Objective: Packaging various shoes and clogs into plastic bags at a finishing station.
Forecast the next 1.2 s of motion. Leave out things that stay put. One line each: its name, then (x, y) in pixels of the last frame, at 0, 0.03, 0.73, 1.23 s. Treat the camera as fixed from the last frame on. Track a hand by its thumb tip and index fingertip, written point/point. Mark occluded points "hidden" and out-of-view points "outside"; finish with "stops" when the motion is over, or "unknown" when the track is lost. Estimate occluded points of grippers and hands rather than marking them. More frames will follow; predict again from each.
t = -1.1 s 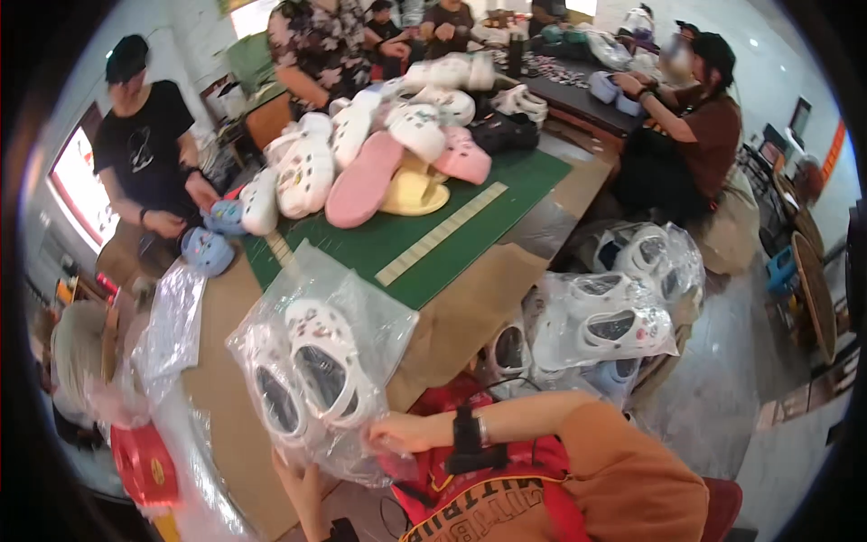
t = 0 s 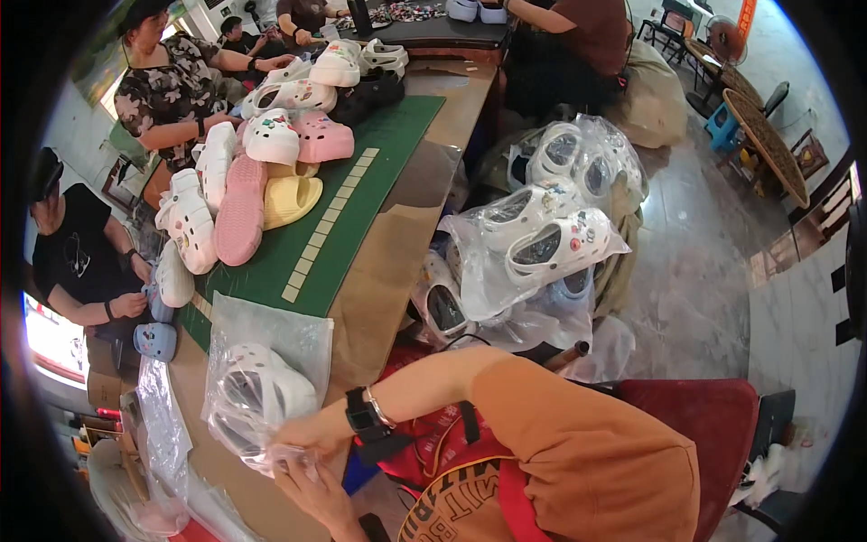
pair of white clogs in a clear plastic bag: (260, 401) (258, 399) (461, 94) (595, 149)
left hand: (317, 467)/(289, 457) (315, 467)/(285, 457) (337, 454)/(321, 433) (386, 420)/(378, 396)
right hand: (278, 455)/(277, 465) (277, 455)/(273, 462) (413, 119)/(404, 105) (573, 156)/(573, 155)

